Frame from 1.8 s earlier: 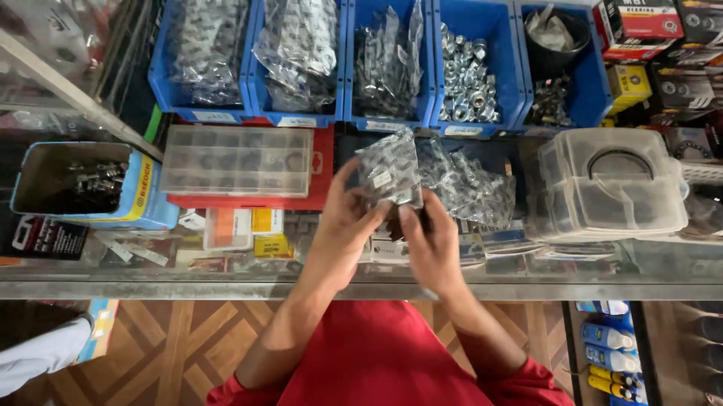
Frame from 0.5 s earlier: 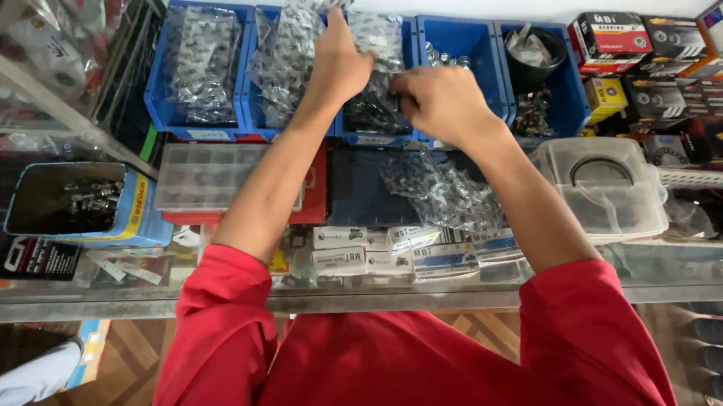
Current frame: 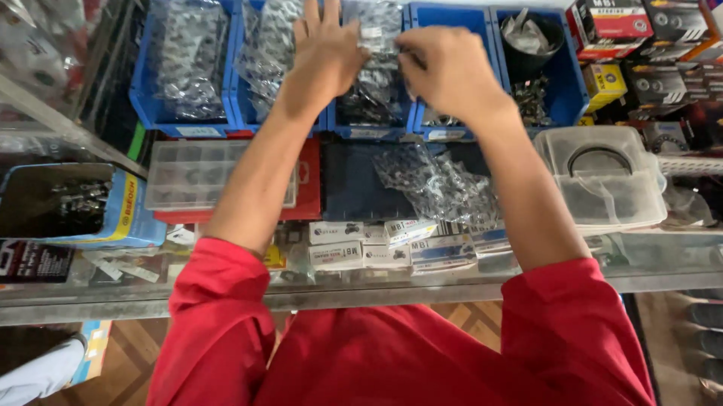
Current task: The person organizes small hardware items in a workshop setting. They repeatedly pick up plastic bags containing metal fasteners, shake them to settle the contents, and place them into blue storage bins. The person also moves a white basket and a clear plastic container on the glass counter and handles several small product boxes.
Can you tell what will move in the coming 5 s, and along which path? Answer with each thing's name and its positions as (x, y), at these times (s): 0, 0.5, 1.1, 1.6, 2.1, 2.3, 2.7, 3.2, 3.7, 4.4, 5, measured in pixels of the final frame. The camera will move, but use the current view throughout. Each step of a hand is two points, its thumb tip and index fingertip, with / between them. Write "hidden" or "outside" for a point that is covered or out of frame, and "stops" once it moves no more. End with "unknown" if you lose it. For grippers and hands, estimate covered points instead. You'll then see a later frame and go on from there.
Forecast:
clear plastic bag of fasteners: (376, 36) (367, 71) stops
clear plastic bag of fasteners: (409, 171) (409, 171) (398, 173) (354, 214) (342, 230) (351, 230) (356, 218) (356, 230) (351, 225) stops
small dark wiping rag: (411, 56) (469, 201) (464, 195) (388, 214) (396, 247) (405, 229) (373, 231) (375, 224) (369, 231) (377, 219) (371, 195)
left hand: (367, 49)/(357, 35) (399, 170)/(405, 152) (370, 181)/(384, 173) (341, 196)/(353, 196) (307, 214)/(342, 202) (335, 216)/(358, 197) (339, 211)/(376, 207) (333, 213)/(376, 207) (341, 223)/(362, 192) (353, 225)/(381, 227) (347, 218)/(373, 204)
right hand: (405, 61)/(401, 51) (443, 216)/(458, 165) (435, 223)/(448, 183) (375, 222)/(372, 206) (374, 236)/(372, 230) (412, 210)/(408, 205) (374, 243)/(365, 213) (382, 233)/(378, 221) (358, 248)/(357, 238) (364, 236)/(362, 223) (369, 236)/(369, 203)

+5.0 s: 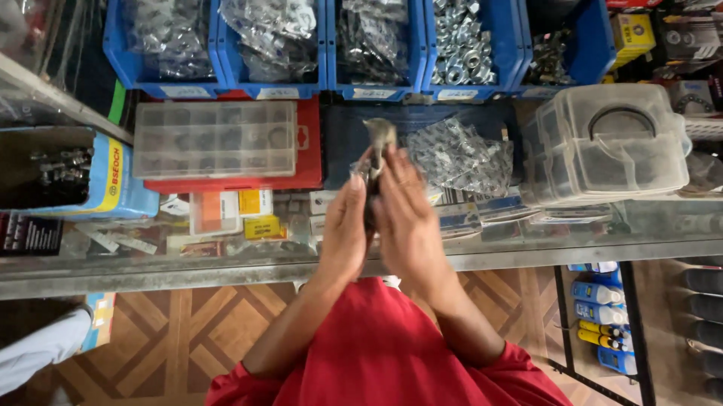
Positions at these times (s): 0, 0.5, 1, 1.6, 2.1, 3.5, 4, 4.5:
clear plastic bag of fasteners: (366, 178) (387, 174) (365, 182) (381, 187) (366, 181) (361, 165) (393, 132) outside
small dark wiping rag: (380, 152) (408, 206) (381, 171) (403, 169) (386, 165) (388, 205) (441, 169) hidden
left hand: (355, 176)/(381, 163) (358, 164)/(379, 161) (407, 208)/(365, 148) (360, 185)/(385, 146) (368, 177)/(393, 158) (379, 164)/(375, 159) (380, 171)/(346, 114) (373, 10)/outside
right hand: (377, 197)/(377, 161) (418, 200)/(409, 176) (403, 230)/(392, 204) (391, 232)/(401, 174) (365, 274)/(372, 188) (383, 213)/(385, 190) (403, 175)/(439, 124) (405, 3)/outside

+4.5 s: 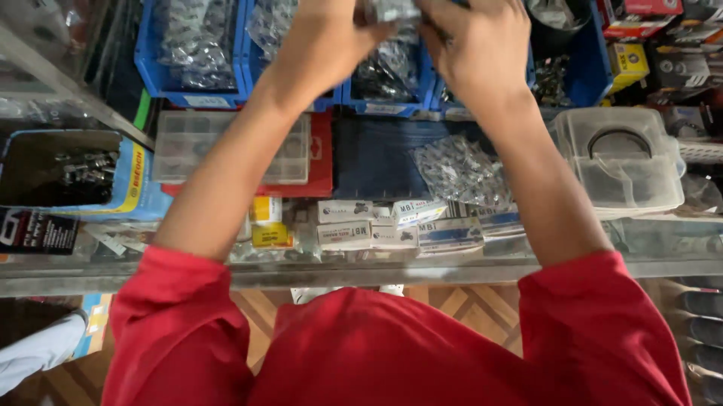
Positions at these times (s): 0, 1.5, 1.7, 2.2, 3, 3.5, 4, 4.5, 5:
clear plastic bag of fasteners: (392, 14) (396, 34) (396, 34) (396, 34) (396, 34) (396, 34) (396, 34) hidden hidden
clear plastic bag of fasteners: (454, 169) (459, 164) (449, 172) (400, 173) (358, 189) (365, 201) (387, 203) (436, 215) (445, 237)
small dark wiping rag: hidden (493, 167) (481, 170) (438, 201) (382, 216) (380, 236) (405, 237) (447, 229) (470, 203)
left hand: (392, 32)/outside (426, 180)/(439, 174) (418, 173)/(437, 169) (417, 220)/(372, 167) (356, 187)/(357, 188) (355, 214)/(384, 208) (370, 213)/(389, 204) (402, 233)/(428, 204) (406, 235)/(438, 200)
right hand: (423, 27)/(424, 9) (466, 181)/(475, 146) (459, 179)/(455, 161) (425, 194)/(420, 183) (380, 232)/(371, 200) (381, 246)/(379, 233) (411, 256)/(404, 245) (458, 243)/(453, 234) (478, 223)/(463, 205)

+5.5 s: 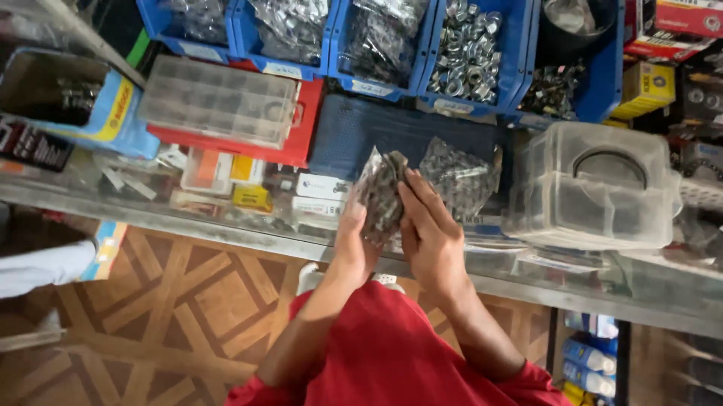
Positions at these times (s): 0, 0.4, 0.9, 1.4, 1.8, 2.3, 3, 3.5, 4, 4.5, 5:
clear plastic bag of fasteners: (377, 197) (331, 170) (296, 160) (255, 148) (269, 151) (274, 163) (260, 172) (292, 96) (416, 11) (391, 3) (392, 16)
small dark wiping rag: (395, 175) (388, 143) (355, 212) (280, 192) (266, 177) (263, 166) (324, 199) (328, 159) (410, 97) (404, 57) (419, 62)
left hand: (358, 191)/(372, 167) (347, 172)/(353, 168) (297, 167)/(318, 171) (258, 183)/(289, 159) (262, 169)/(292, 162) (269, 176)/(310, 172) (242, 179)/(265, 161) (310, 173)/(304, 85) (367, 74)/(387, 38) (377, 64)/(377, 52) (385, 77)/(383, 29)
right hand: (403, 211)/(395, 187) (399, 184)/(390, 160) (348, 207)/(361, 194) (278, 232)/(279, 191) (246, 243)/(254, 189) (224, 244)/(272, 169) (316, 202)/(315, 168) (324, 172)/(319, 142) (409, 82)/(409, 66) (426, 60)/(434, 49) (416, 54)/(417, 49)

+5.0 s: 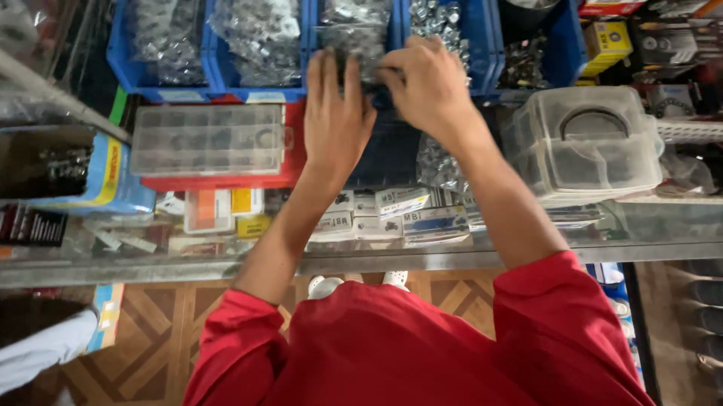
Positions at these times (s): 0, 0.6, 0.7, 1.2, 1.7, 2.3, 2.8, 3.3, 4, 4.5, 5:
clear plastic bag of fasteners: (356, 47) (353, 58) (360, 68) (363, 75) stops
clear plastic bag of fasteners: (441, 165) (441, 165) (441, 165) (448, 167) (424, 165) (422, 219) (411, 213) (404, 198) (381, 189) (380, 220) (377, 191)
small dark wiping rag: (389, 81) (388, 88) (393, 85) (433, 130) (476, 180) (495, 198) (427, 204) (391, 213) (385, 207) (383, 185) (446, 195)
left hand: (359, 101)/(348, 59) (350, 78)/(306, 35) (344, 65)/(320, 33) (345, 73)/(311, 34) (375, 211)/(364, 189) (402, 220)/(396, 184) (391, 215)/(404, 174) (375, 205)/(400, 170) (358, 197)/(369, 147) (372, 209)/(386, 178) (375, 199)/(360, 156)
right hand: (385, 75)/(385, 70) (386, 70)/(388, 66) (388, 75)/(389, 61) (454, 202)/(455, 143) (453, 169)/(441, 161) (485, 219)/(477, 178) (438, 218)/(417, 189) (404, 217)/(387, 198) (397, 227)/(383, 206) (402, 194)/(388, 185) (437, 228)/(438, 200)

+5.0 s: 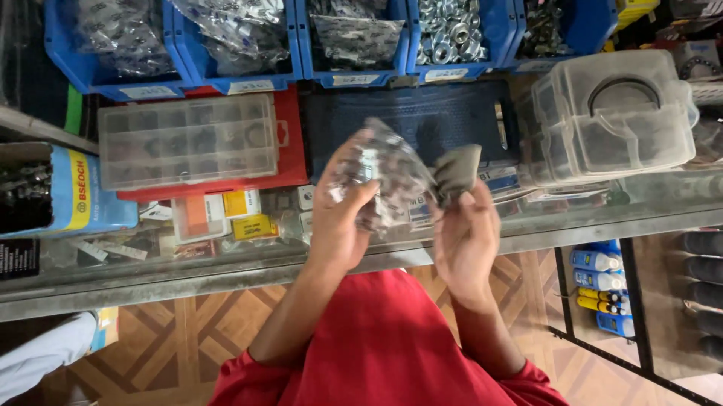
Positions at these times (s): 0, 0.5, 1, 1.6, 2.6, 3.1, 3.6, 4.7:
clear plastic bag of fasteners: (382, 175) (421, 161) (375, 167) (383, 195) (378, 116) outside outside outside
small dark wiping rag: (455, 173) (443, 203) (395, 168) (408, 158) (410, 158) (416, 61) outside outside
left hand: (380, 184)/(359, 136) (403, 188)/(365, 135) (340, 180)/(369, 147) (368, 188)/(391, 170) (367, 128)/(356, 118) unknown
right hand: (446, 208)/(446, 178) (416, 188)/(428, 180) (365, 270)/(369, 199) (366, 245)/(388, 162) (383, 155)/(387, 148) outside outside outside

